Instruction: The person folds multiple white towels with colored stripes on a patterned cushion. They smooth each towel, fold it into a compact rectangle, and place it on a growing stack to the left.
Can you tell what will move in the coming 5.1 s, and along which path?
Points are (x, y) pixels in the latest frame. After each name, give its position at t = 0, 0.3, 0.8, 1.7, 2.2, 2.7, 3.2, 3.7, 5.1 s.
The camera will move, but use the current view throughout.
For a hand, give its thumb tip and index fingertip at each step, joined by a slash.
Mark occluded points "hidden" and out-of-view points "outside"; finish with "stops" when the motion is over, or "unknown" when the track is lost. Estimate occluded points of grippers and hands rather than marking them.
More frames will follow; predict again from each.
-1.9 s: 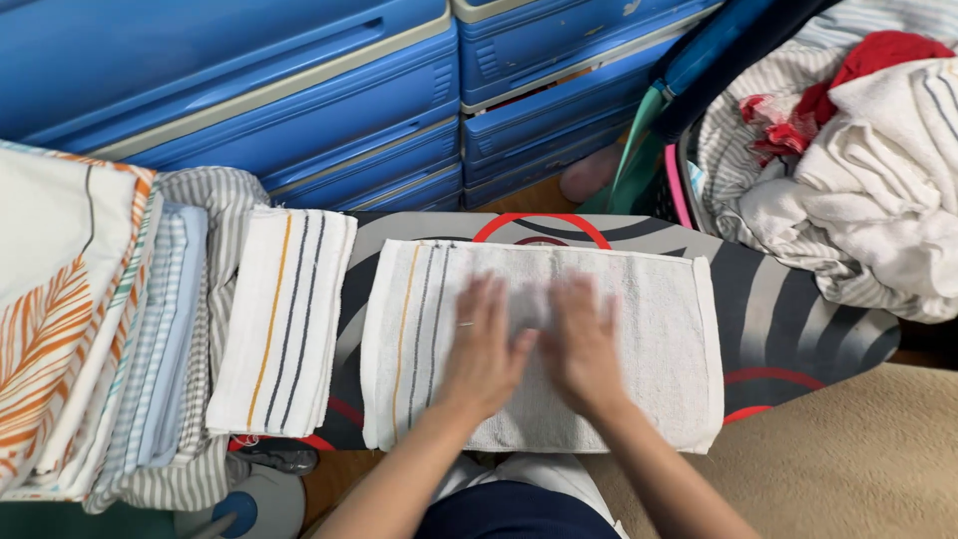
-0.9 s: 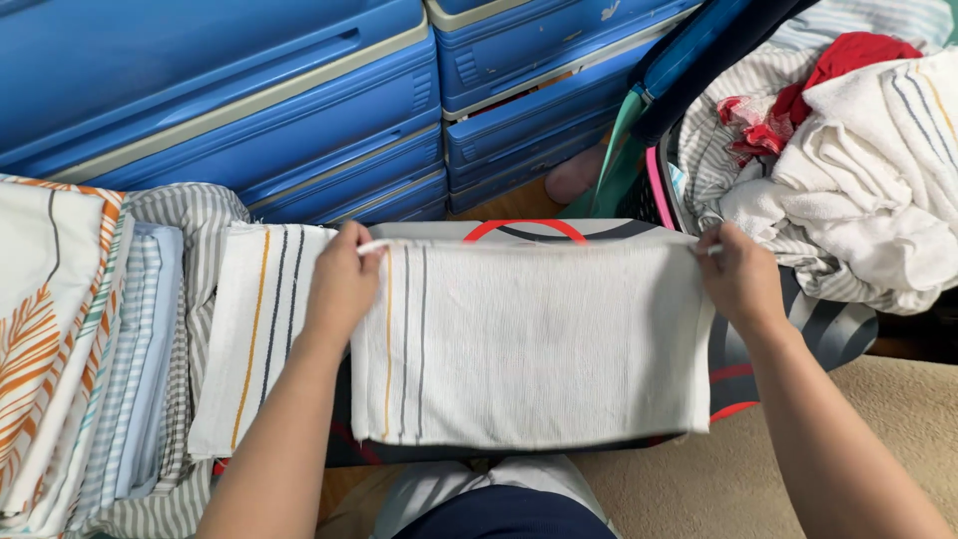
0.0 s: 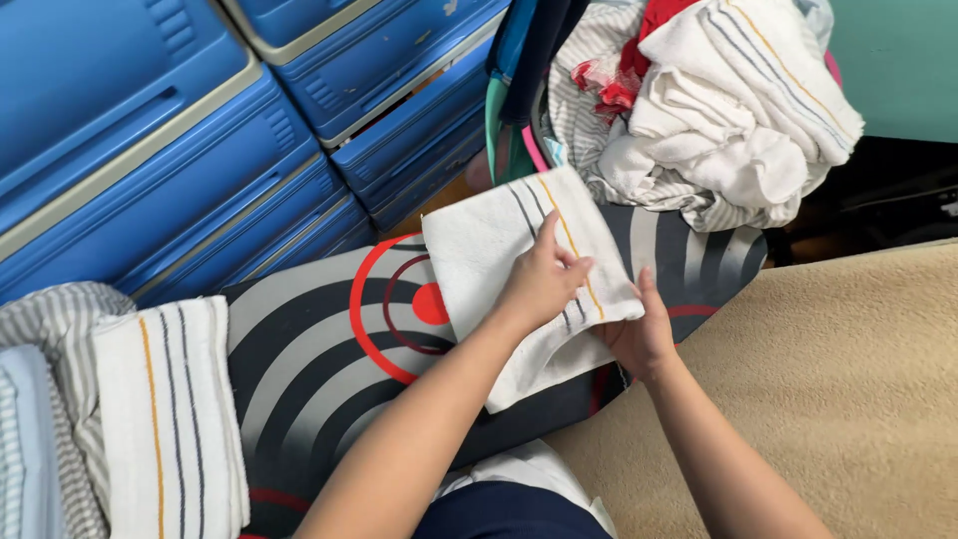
white towel with yellow and gray stripes: (527, 281) (534, 296) (534, 278) (347, 173) (401, 338) (386, 342) (382, 341) (384, 345) (381, 307)
left hand: (580, 261)/(553, 210) (441, 236)/(432, 206) (442, 207)/(427, 203) (145, 215)/(147, 191) (316, 425)/(319, 418) (283, 299)/(265, 297) (268, 317)/(262, 306) (284, 312)/(274, 307) (278, 317)/(286, 325)
right hand: (644, 269)/(590, 269) (624, 313)/(610, 268) (491, 381)/(497, 365) (509, 153)/(497, 142) (516, 354)/(520, 344) (447, 254)/(456, 243) (445, 252)/(448, 241) (434, 264)/(443, 242) (457, 255)/(460, 259)

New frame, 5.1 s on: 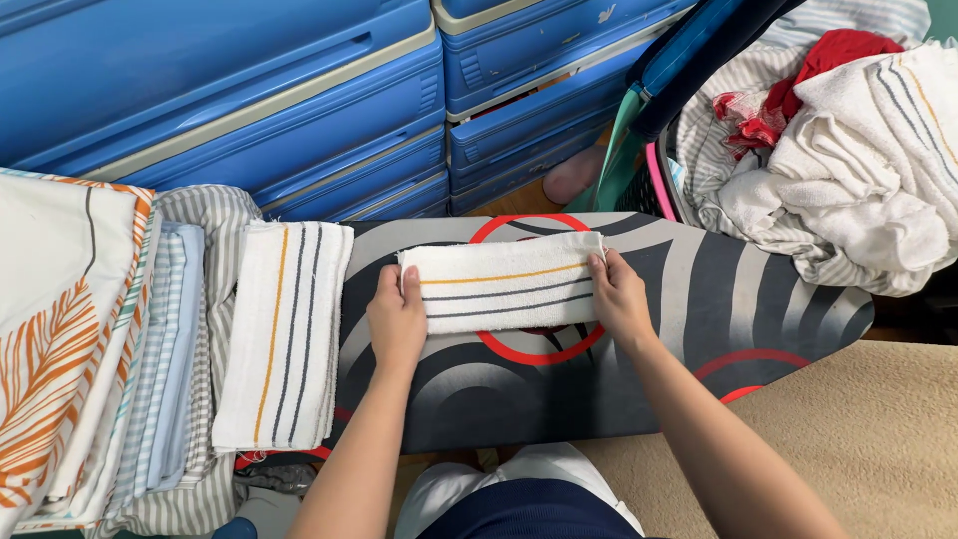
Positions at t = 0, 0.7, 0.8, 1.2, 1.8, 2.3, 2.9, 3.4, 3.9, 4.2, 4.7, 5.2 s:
white towel with yellow and gray stripes: (501, 284) (426, 293) (373, 312) (278, 337) (259, 329) stops
white towel with yellow and gray stripes: (895, 112) (895, 112) (895, 112) (895, 112) (895, 112) (895, 112) outside (687, 197) (478, 32) (478, 85) (545, 205) (534, 326)
left hand: (413, 269)/(411, 278) (328, 315)/(310, 330) (264, 349)/(256, 375) (250, 437)/(212, 412) (313, 377)/(290, 337) (570, 208)/(581, 198) (750, 147)/(796, 100) outside outside outside (222, 96)/(214, 75) (449, 257)/(428, 229)
right hand: (593, 254)/(588, 258) (502, 223)/(521, 210) (436, 211)/(450, 198) (300, 242)/(277, 235) (394, 242)/(386, 232) (870, 212)/(897, 194) (942, 136)/(945, 124) (751, 70)/(747, 47) (701, 67)/(698, 56) (747, 27)/(739, 39) (885, 205)/(869, 181) (600, 275)/(633, 245)

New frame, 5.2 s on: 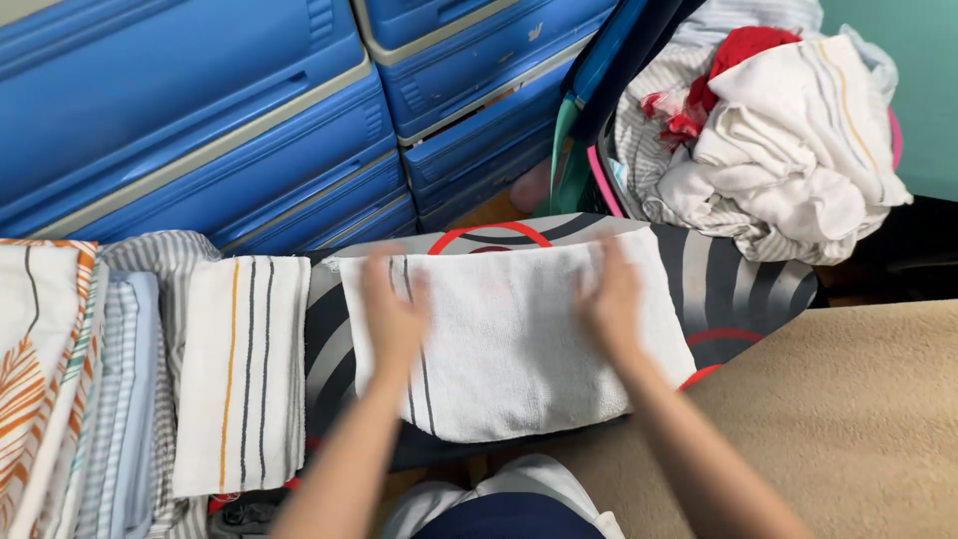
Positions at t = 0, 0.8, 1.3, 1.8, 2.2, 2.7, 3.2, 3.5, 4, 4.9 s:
white towel with yellow and gray stripes: (516, 332) (512, 299) (506, 301) (506, 301) (506, 301) (523, 250) (522, 338) (512, 275) (514, 294) (509, 320)
left hand: (423, 276)/(398, 252) (366, 273)/(336, 257) (457, 307)/(426, 271) (496, 322)/(462, 275) (421, 313)/(395, 260) (441, 311)/(441, 258) (276, 316)/(291, 282) (381, 303)/(351, 286) (365, 366)/(366, 308) (477, 293)/(452, 251)
right hand: (577, 274)/(604, 240) (653, 222)/(678, 204) (458, 353)/(450, 303) (534, 314)/(548, 269) (636, 289)/(658, 274) (675, 185)/(645, 138) (770, 254)/(753, 255) (648, 284)/(644, 285) (686, 307)/(696, 281) (498, 292)/(504, 245)

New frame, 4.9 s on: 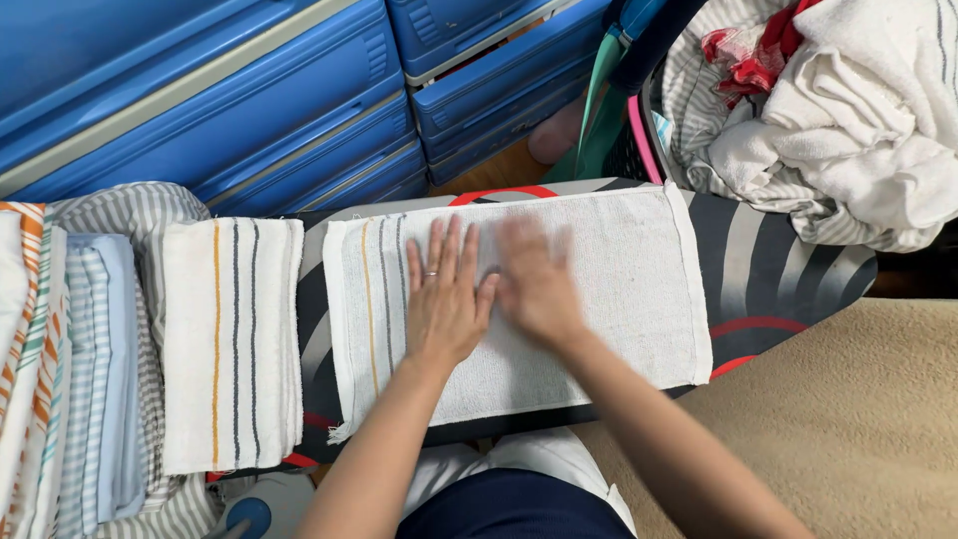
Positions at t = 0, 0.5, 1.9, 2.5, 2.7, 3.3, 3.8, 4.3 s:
white towel with yellow and gray stripes: (516, 307) (525, 307) (629, 295) (585, 205) (546, 96) (480, 300) (461, 292) (440, 292)
left hand: (482, 277)/(456, 227) (378, 324)/(341, 301) (549, 216)/(537, 214) (525, 259)/(520, 241) (385, 94)/(384, 90) (379, 396)/(387, 374) (354, 276)/(353, 277) (419, 290)/(425, 277)
right hand: (506, 275)/(516, 222) (563, 310)/(574, 258) (674, 190)/(690, 177) (672, 69)/(670, 66) outside (618, 369)/(597, 353) (564, 242)/(564, 247) (488, 270)/(493, 250)

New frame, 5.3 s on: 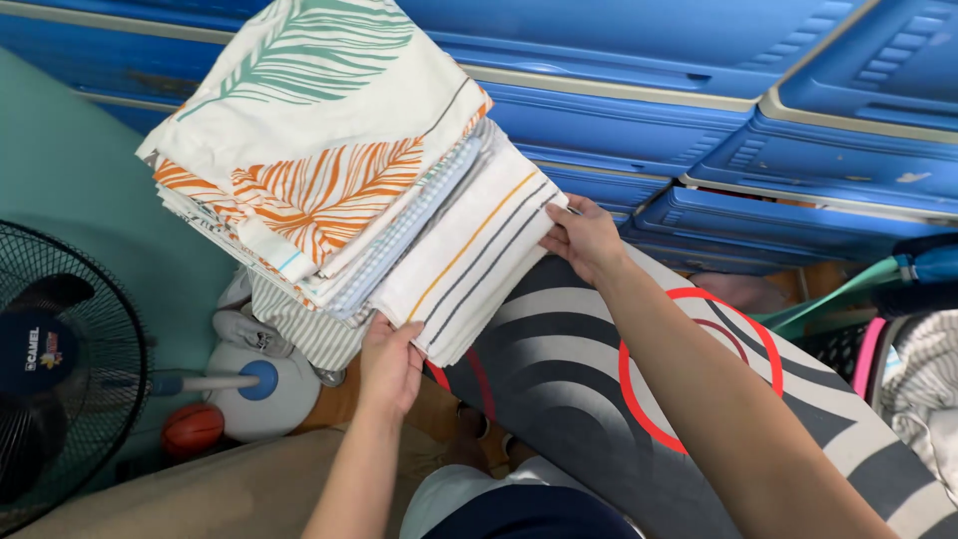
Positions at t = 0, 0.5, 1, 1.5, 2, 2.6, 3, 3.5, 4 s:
white towel with yellow and gray stripes: outside outside outside outside outside (919, 245) (840, 391) (742, 375) (741, 392)
left hand: (418, 321)/(411, 287) (438, 335)/(394, 309) (806, 314)/(813, 306) outside outside outside (625, 150)/(629, 150) (611, 320)/(587, 292) (583, 345)/(572, 315)
right hand: (549, 199)/(547, 194) (617, 218)/(629, 202) outside outside outside outside outside (821, 499)/(833, 515) (837, 526)/(881, 536)

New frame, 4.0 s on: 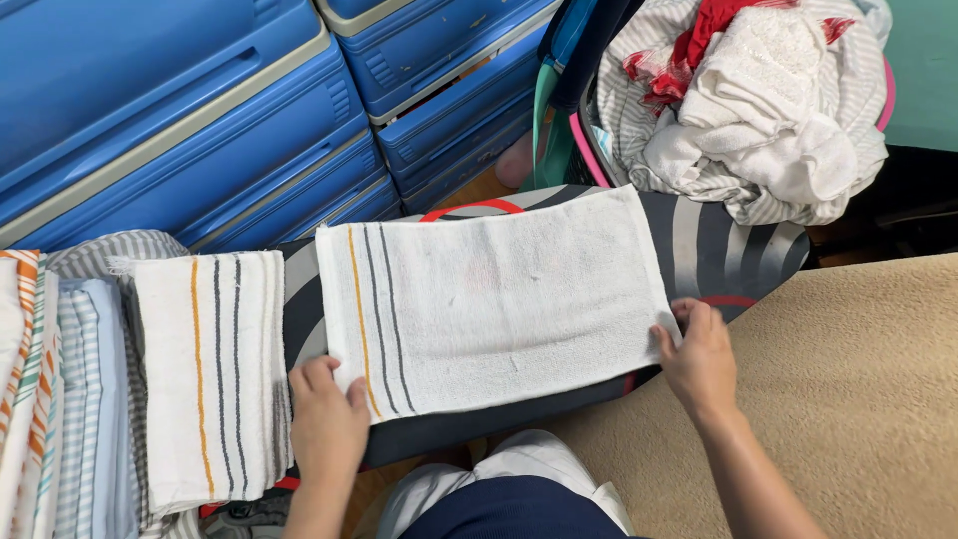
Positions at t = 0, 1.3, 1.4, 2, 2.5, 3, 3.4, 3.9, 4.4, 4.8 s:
white towel with yellow and gray stripes: (497, 304) (495, 299) (495, 299) (495, 299) (399, 269) (444, 220) (422, 101) (441, 308) (443, 324) (438, 332)
left hand: (362, 375)/(333, 361) (445, 291)/(415, 245) (383, 274)/(340, 237) (345, 323)/(297, 293) (195, 331)/(276, 280) (322, 181)/(300, 136) (252, 147)/(233, 112) (359, 428)/(360, 413) (334, 282)/(316, 268) (312, 350)/(310, 334)
right hand: (651, 325)/(678, 305) (522, 271)/(527, 221) (609, 221)/(636, 178) (594, 249)/(612, 208) (491, 198)/(494, 195) (593, 126)/(588, 115) (594, 112)/(584, 62) (565, 366)/(552, 352) (492, 225)/(507, 213) (556, 274)/(548, 274)

